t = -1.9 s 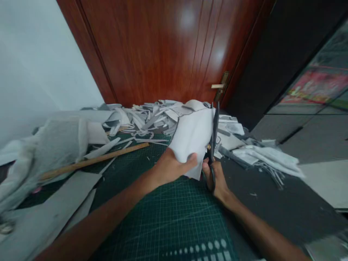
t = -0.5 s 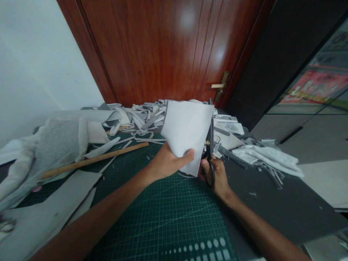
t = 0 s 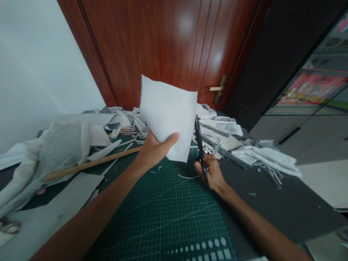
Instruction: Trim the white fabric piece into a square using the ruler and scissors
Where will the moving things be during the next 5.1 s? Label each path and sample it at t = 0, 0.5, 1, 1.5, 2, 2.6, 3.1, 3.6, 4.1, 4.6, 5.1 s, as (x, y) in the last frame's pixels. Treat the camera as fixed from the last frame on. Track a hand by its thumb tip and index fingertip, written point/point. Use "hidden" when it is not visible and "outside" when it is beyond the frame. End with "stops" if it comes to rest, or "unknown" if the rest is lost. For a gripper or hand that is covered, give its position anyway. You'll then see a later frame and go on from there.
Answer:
white fabric piece: (169, 116) (157, 169) (155, 185) (159, 184) (159, 185) (158, 185) (159, 205) (165, 200) (162, 209) stops
black scissors: (201, 151) (187, 158) (190, 162) (192, 164) (192, 163) (193, 162) (193, 162) (194, 163) (190, 158) (198, 154) (193, 154)
wooden ruler: (99, 161) (99, 161) (99, 161) (99, 161) (99, 161) (99, 161) (99, 161) (99, 161) (99, 161) (104, 163) (142, 185)
left hand: (178, 134)/(173, 128) (151, 177)/(154, 162) (149, 181)/(151, 166) (141, 173)/(143, 160) (146, 176)/(150, 164) (144, 180)/(146, 160) (146, 198)/(155, 202) (148, 188)/(159, 172) (144, 181)/(154, 167) (118, 163)/(122, 157) (143, 188)/(150, 180)
right hand: (193, 162)/(200, 172) (195, 163)/(200, 160) (198, 167)/(202, 165) (200, 168)/(203, 162) (201, 166)/(202, 160) (202, 167)/(203, 159) (201, 167)/(202, 159) (201, 166)/(203, 159) (195, 164)/(200, 158) (204, 159)/(208, 153) (194, 162)/(194, 164)

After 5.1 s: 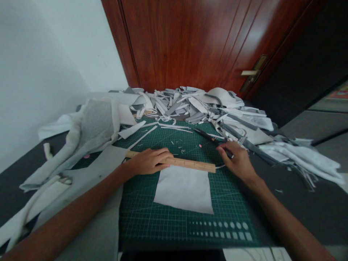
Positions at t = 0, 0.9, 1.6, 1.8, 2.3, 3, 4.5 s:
wooden ruler: (171, 161) (176, 162) (168, 165) (166, 166) (181, 146) (162, 174) (182, 150)
left hand: (167, 165)/(172, 159) (172, 168)/(177, 156) (187, 200)/(194, 200) (186, 197)/(195, 194) (186, 196)/(194, 196) (184, 216)/(181, 221) (176, 166)/(182, 156)
right hand: (219, 149)/(217, 150) (209, 166)/(201, 160) (199, 173)/(197, 172) (199, 176)/(195, 173) (205, 159)/(202, 158) (195, 182)/(193, 182) (147, 230)/(133, 197)

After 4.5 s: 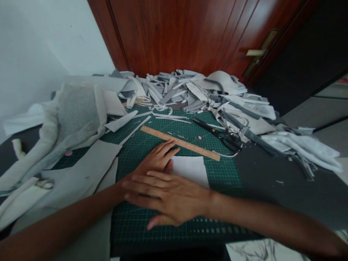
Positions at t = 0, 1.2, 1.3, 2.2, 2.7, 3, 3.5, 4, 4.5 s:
wooden ruler: (180, 143) (178, 141) (178, 141) (173, 154) (171, 158) (171, 158) (171, 158) (172, 158) (176, 153)
left hand: (173, 161)/(180, 149) (164, 150)/(173, 138) (164, 150)/(172, 137) (164, 156)/(173, 151) (166, 160)/(171, 158) (168, 158)/(167, 162) (167, 157)/(167, 161) (165, 159)/(170, 158) (164, 154)/(169, 153)
right hand: (143, 237)/(126, 201) (198, 152)/(200, 148) (199, 151)/(198, 148) (199, 161)/(196, 153) (200, 162)/(197, 157) (200, 162)/(197, 157) (199, 158)/(197, 156) (199, 165)/(197, 158) (200, 159)/(200, 154)

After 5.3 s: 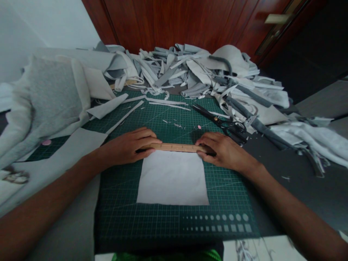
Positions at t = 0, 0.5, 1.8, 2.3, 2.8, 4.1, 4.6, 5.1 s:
small pink tailor's chalk: (199, 127) (199, 127) (199, 127) (199, 127) (199, 127) (199, 127) (197, 131) (191, 136)
left hand: (153, 150)/(162, 145) (153, 153)/(161, 151) (155, 149)/(158, 153) (153, 146)/(161, 151) (153, 146)/(161, 152) (154, 147)/(164, 152) (154, 145)/(163, 147) (157, 146)/(163, 144)
right hand: (199, 153)/(197, 147) (199, 156)/(197, 150) (196, 154)/(196, 150) (197, 154)/(196, 150) (197, 153)/(196, 149) (200, 130)/(197, 127) (198, 131)/(197, 131) (192, 137)/(191, 137)

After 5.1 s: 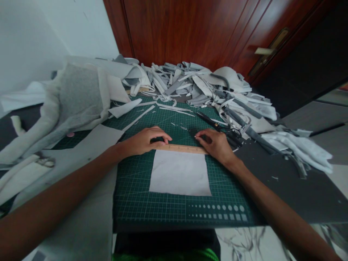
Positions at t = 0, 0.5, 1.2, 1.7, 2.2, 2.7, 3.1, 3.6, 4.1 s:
small pink tailor's chalk: (196, 137) (160, 149) hidden hidden hidden (167, 149) (172, 150) (178, 151) (185, 152)
left hand: (167, 143)/(172, 142) (164, 141)/(167, 143) (160, 142)/(164, 145) (162, 142)/(167, 146) (163, 142)/(164, 148) (164, 142)/(166, 149) stops
right hand: (197, 138)/(195, 138) (163, 151)/(161, 152) (159, 149)/(158, 151) (160, 149)/(159, 151) (164, 148)/(162, 150) (172, 152)/(169, 152) (176, 152)/(174, 153) (183, 153)/(181, 154) (189, 154)/(188, 155)

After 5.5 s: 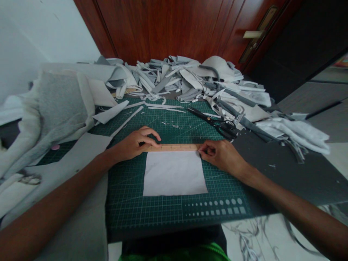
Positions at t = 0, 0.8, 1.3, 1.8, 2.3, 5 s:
white fabric piece: (175, 172) (175, 172) (175, 172) (175, 172) (175, 172) (167, 168)
black scissors: (212, 120) (212, 120) (212, 120) (210, 121) (210, 120) (211, 149)
wooden ruler: (174, 147) (174, 148) (165, 144) (161, 136) (159, 132) (158, 132)
small pink tailor's chalk: (198, 152) (204, 146) (197, 133) (191, 122) stops
left hand: (155, 144)/(161, 149) (156, 142)/(159, 149) (156, 145)/(160, 144) (150, 132)/(153, 134) (152, 134)/(155, 132) (178, 144)/(179, 147)
right hand: (202, 153)/(201, 154) (204, 149)/(204, 149) (212, 122)/(209, 118) (225, 131)/(224, 126) (224, 130)/(223, 124) (223, 153)/(228, 150)

